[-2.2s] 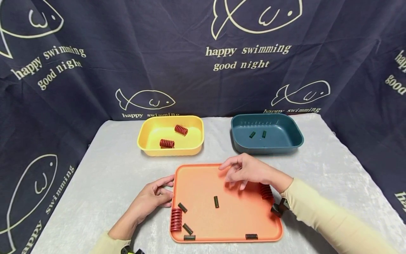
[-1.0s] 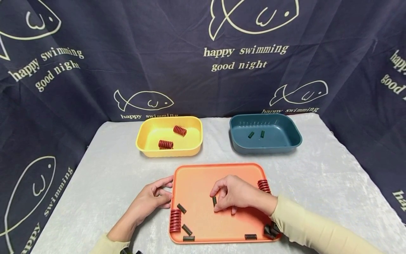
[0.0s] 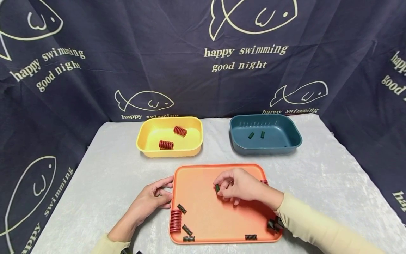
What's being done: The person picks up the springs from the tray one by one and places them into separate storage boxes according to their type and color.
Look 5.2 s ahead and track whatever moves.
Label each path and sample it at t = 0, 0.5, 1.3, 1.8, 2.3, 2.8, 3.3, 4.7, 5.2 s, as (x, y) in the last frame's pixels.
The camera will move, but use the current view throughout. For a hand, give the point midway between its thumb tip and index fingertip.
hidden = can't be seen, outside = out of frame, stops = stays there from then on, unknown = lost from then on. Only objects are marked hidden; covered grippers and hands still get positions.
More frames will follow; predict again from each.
small green spring: (218, 188) (224, 173) (243, 139) (252, 129) (256, 132) (259, 137) (252, 137) stops
right hand: (221, 191) (229, 174) (247, 139) (258, 129) (261, 131) (263, 136) (261, 131) (204, 179) (191, 199)

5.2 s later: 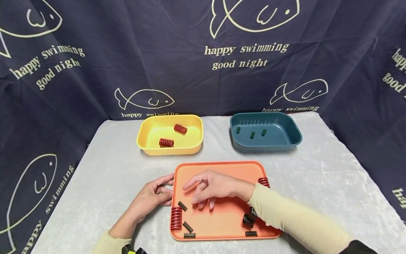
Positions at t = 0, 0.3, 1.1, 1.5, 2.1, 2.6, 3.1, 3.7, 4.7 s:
small green spring: (182, 206) (182, 206) (183, 206) (183, 206) (195, 194) (217, 169) (241, 137) (258, 121) (263, 132)
right hand: (192, 197) (185, 205) (188, 209) (188, 210) (200, 196) (222, 170) (247, 138) (262, 121) (265, 135)

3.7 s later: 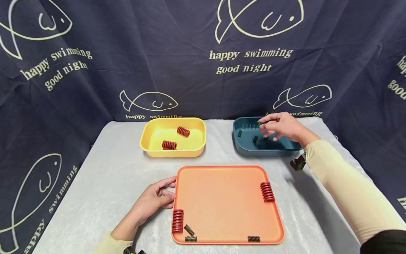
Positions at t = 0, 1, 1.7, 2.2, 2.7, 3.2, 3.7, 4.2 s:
small green spring: (261, 125) (266, 136) (258, 138) stops
right hand: (265, 125) (268, 139) (269, 135) (274, 135) (283, 163) (280, 177) (277, 187) (275, 191)

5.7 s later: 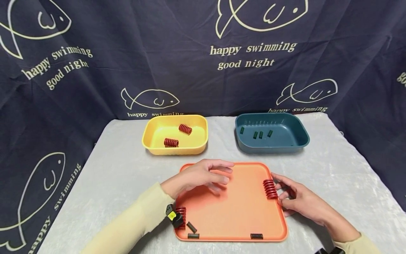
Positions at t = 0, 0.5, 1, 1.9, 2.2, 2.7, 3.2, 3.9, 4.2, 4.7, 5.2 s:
large red spring: (270, 189) (270, 189) (270, 189) (269, 191) (267, 191) (255, 185) (241, 170) (210, 140) (198, 130) (182, 122) (171, 128)
left hand: (235, 174) (256, 175) (272, 183) (269, 186) (267, 185) (255, 179) (240, 165) (208, 135) (195, 126) (179, 120) (169, 125)

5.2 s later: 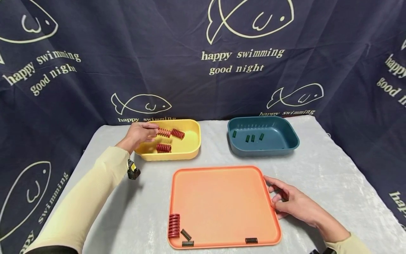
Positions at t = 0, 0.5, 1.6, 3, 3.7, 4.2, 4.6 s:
left hand: (161, 130) (159, 133) (163, 127) (181, 204) (182, 216) (180, 220) (180, 220)

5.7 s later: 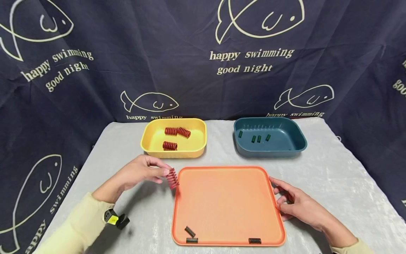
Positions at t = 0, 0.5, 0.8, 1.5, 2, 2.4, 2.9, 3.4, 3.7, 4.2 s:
large red spring: (173, 179) (165, 149) (166, 136) (169, 131) (170, 136) stops
left hand: (172, 173) (164, 144) (166, 131) (170, 126) (170, 131) (170, 133) (169, 132) (168, 125) (173, 129) (175, 152)

